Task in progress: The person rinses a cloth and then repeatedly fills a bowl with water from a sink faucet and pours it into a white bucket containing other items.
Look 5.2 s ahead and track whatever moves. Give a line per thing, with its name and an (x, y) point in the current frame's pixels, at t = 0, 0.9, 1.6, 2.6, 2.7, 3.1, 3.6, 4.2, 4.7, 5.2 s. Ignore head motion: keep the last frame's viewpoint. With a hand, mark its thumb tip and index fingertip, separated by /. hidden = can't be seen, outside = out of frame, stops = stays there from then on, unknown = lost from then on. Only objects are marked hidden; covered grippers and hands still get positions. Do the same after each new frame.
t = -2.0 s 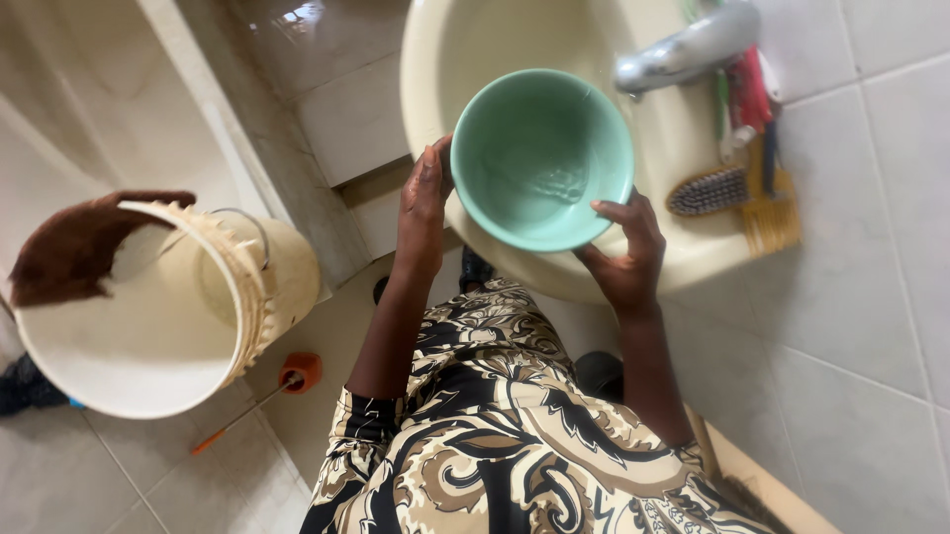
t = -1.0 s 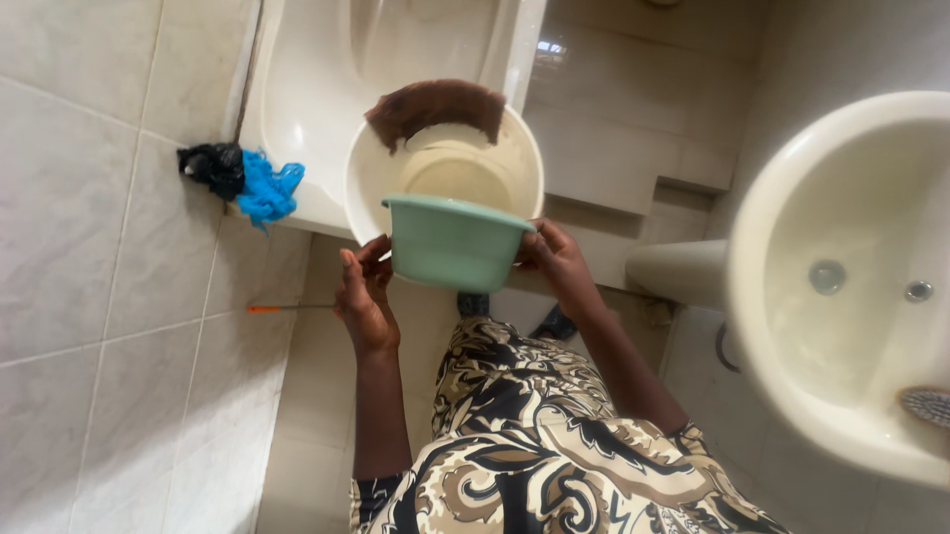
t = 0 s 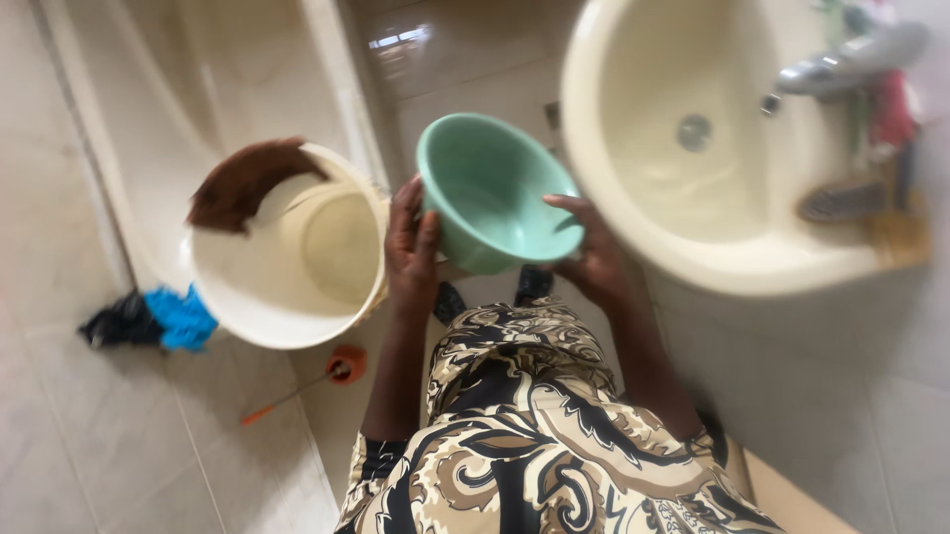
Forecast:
mint green plastic bowl: (497, 193) (671, 174) (635, 173) (263, 311) (265, 304) (297, 257) (466, 207) (700, 169) (695, 167) (653, 165)
left hand: (430, 214)/(419, 176) (646, 171)/(609, 145) (554, 187)/(553, 157) (186, 351)/(196, 329) (187, 347)/(196, 323) (206, 300)/(213, 276) (376, 229)/(394, 208) (686, 184)/(648, 142) (665, 175)/(647, 153) (564, 186)/(563, 162)
right hand: (542, 268)/(548, 205) (717, 196)/(702, 200) (656, 244)/(698, 212) (320, 284)/(334, 284) (325, 276)/(337, 281) (378, 244)/(373, 262) (538, 257)/(531, 216) (756, 203)/(723, 190) (723, 207)/(724, 199) (673, 240)/(722, 200)

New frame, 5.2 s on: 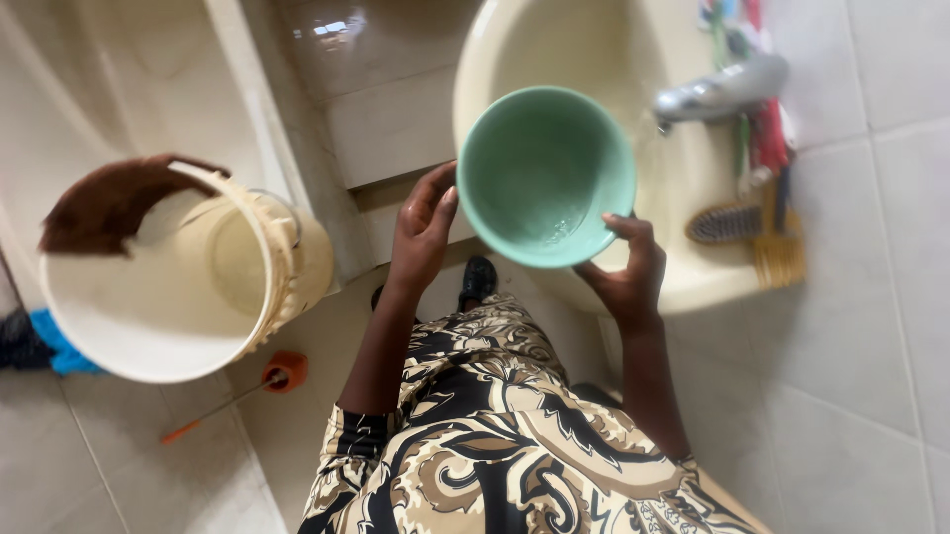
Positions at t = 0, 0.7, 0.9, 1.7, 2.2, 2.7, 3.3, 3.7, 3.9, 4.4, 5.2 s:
mint green plastic bowl: (545, 177) (181, 308) (158, 309) (256, 248) (542, 196) (586, 185) (589, 170) (414, 202) (257, 251) (134, 343) (264, 267)
left hand: (452, 195)/(456, 169) (95, 327)/(105, 308) (66, 339)/(76, 317) (177, 267)/(170, 239) (478, 198)/(479, 157) (550, 178)/(530, 160) (513, 178)/(510, 154) (314, 235)/(327, 201) (154, 311)/(186, 266) (3, 405)/(49, 351) (142, 306)/(159, 266)
right hand: (567, 254)/(613, 216) (243, 299)/(253, 269) (217, 286)/(237, 274) (322, 279)/(332, 237) (614, 249)/(584, 223) (642, 222)/(612, 212) (597, 246)/(631, 220) (471, 269)/(487, 224) (344, 297)/(343, 244) (197, 309)/(224, 298) (361, 264)/(354, 246)

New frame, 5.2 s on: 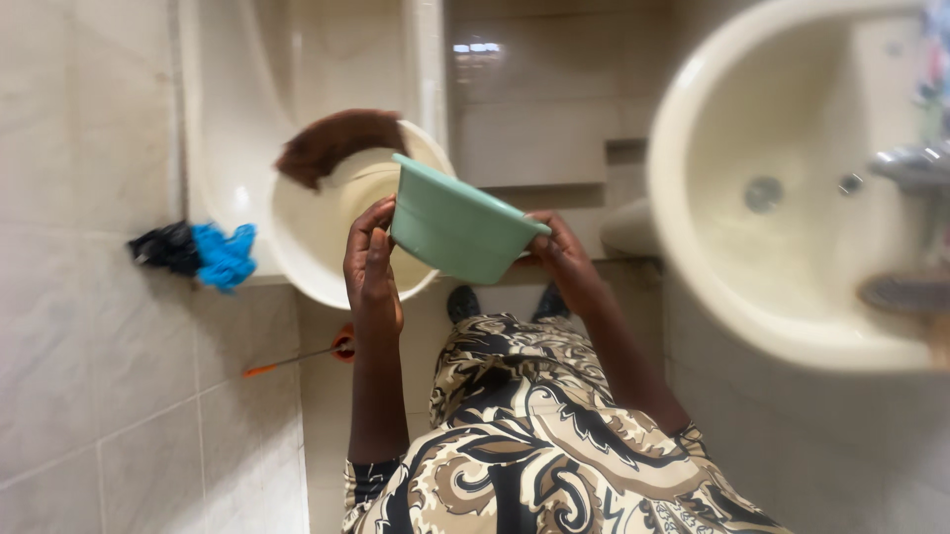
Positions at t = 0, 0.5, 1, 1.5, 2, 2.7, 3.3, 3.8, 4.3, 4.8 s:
mint green plastic bowl: (463, 223) (731, 208) (746, 218) (763, 198) (569, 210) (350, 270) (403, 215) (592, 201) (765, 214) (757, 216)
left hand: (379, 236)/(387, 205) (686, 204)/(675, 168) (728, 215)/(696, 190) (680, 199)/(684, 178) (482, 216)/(492, 191) (272, 291)/(283, 267) (316, 236)/(326, 215) (510, 206)/(511, 186) (744, 196)/(738, 168) (736, 208)/(724, 179)
right hand: (547, 234)/(518, 222) (763, 271)/(760, 244) (800, 247)/(761, 248) (767, 268)/(801, 249) (628, 262)/(644, 233) (408, 249)/(414, 248) (489, 224)/(467, 235) (639, 263)/(655, 230) (771, 266)/(777, 246) (800, 252)/(766, 251)

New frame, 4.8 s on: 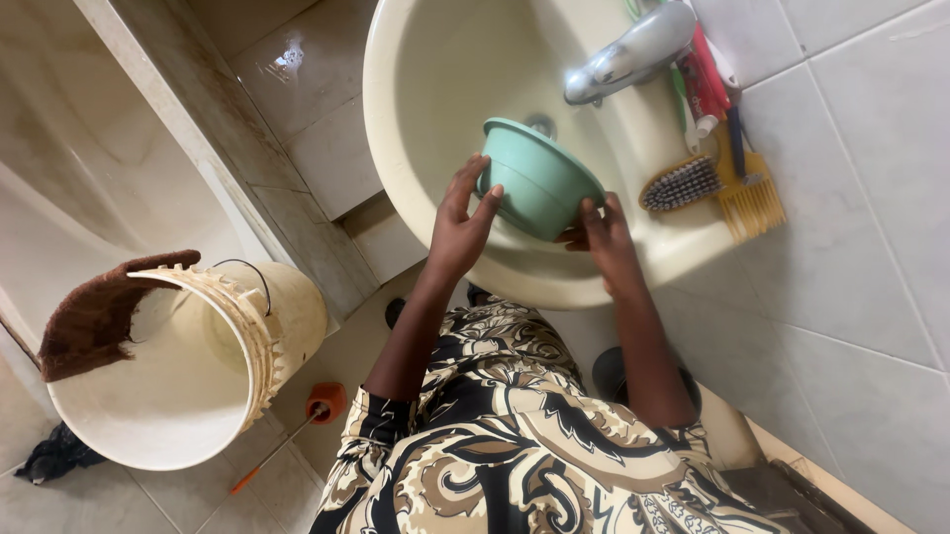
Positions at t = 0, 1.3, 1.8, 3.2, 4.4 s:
mint green plastic bowl: (537, 179) (231, 326) (143, 410) (410, 229) (535, 172)
left hand: (498, 188)/(486, 156) (165, 371)/(170, 345) (79, 454)/(99, 432) (326, 252)/(327, 214) (441, 185)/(440, 168)
right hand: (590, 201)/(580, 199) (315, 351)/(287, 316) (172, 391)/(182, 328) (468, 301)/(477, 240) (554, 238)/(585, 202)

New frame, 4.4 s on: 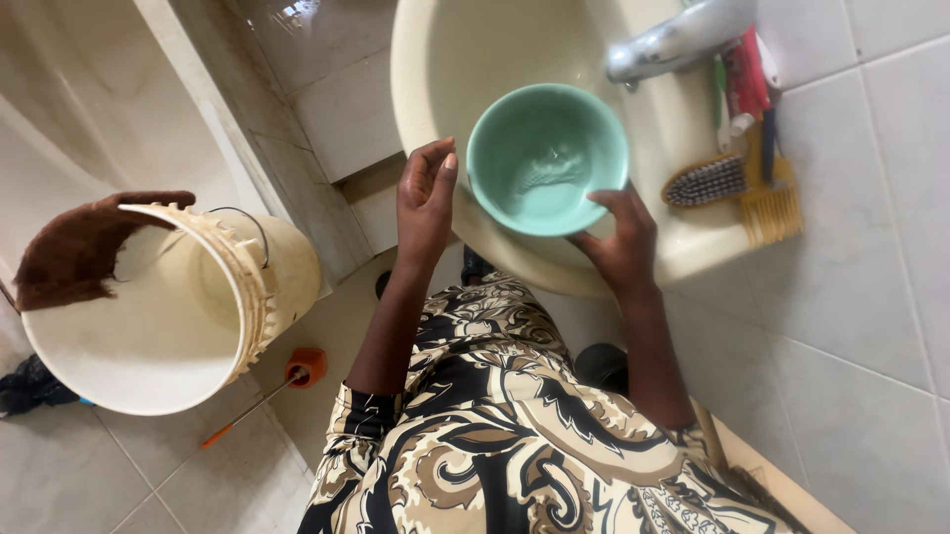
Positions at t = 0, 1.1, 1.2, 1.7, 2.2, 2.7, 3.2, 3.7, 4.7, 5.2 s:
mint green plastic bowl: (546, 159) (123, 348) (119, 351) (109, 294) (156, 294) (458, 208) (560, 188) (549, 169) (180, 311) (83, 369)
left hand: (450, 159)/(450, 142) (34, 385)/(62, 354) (26, 387)/(50, 357) (6, 368)/(16, 337) outside/(74, 291) (348, 226)/(382, 177) (517, 166)/(500, 159) (475, 140)/(486, 143) (43, 401)/(103, 321) outside/(14, 391)
right hand: (556, 228)/(592, 196) (164, 328)/(181, 294) (152, 323)/(179, 291) (180, 262)/(221, 265) (252, 312)/(252, 260) (502, 248)/(533, 203) (622, 199)/(592, 190) (557, 234)/(587, 208) (273, 330)/(260, 291) (139, 317)/(181, 305)

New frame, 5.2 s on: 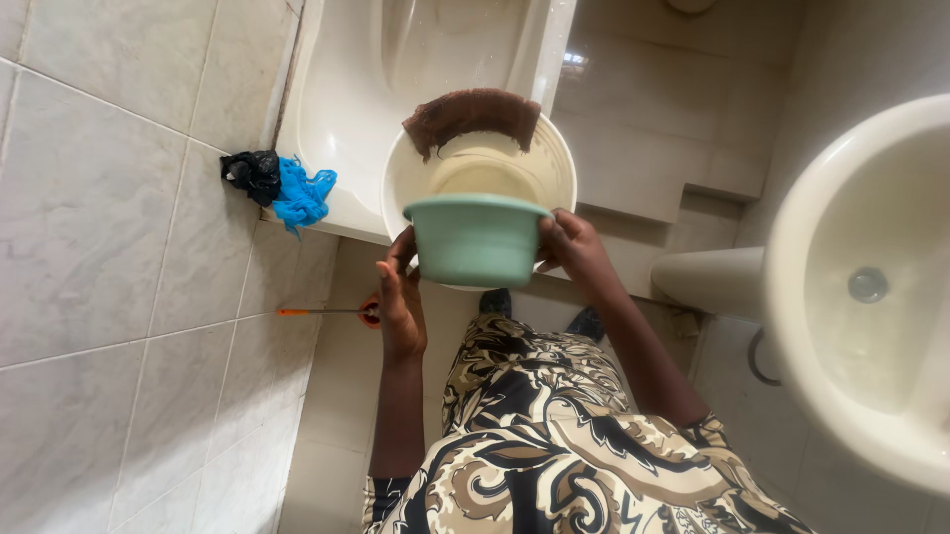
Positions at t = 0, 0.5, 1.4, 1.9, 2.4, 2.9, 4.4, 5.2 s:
mint green plastic bowl: (475, 240) (534, 216) (901, 316) (856, 314) (894, 300) (624, 242) (738, 248) (877, 315)
left hand: (380, 267)/(416, 226) (444, 234)/(469, 198) (901, 305)/(865, 262) (822, 278)/(801, 256) (829, 261)/(815, 242) (521, 252)/(551, 225) (645, 245)/(668, 209) (875, 292)/(831, 272)
right hand: (545, 226)/(535, 232) (606, 227)/(574, 232) (945, 363)/(899, 343) (876, 354)/(883, 350) (858, 364)/(924, 355) (652, 313)/(689, 270) (719, 332)/(776, 277) (932, 358)/(850, 336)

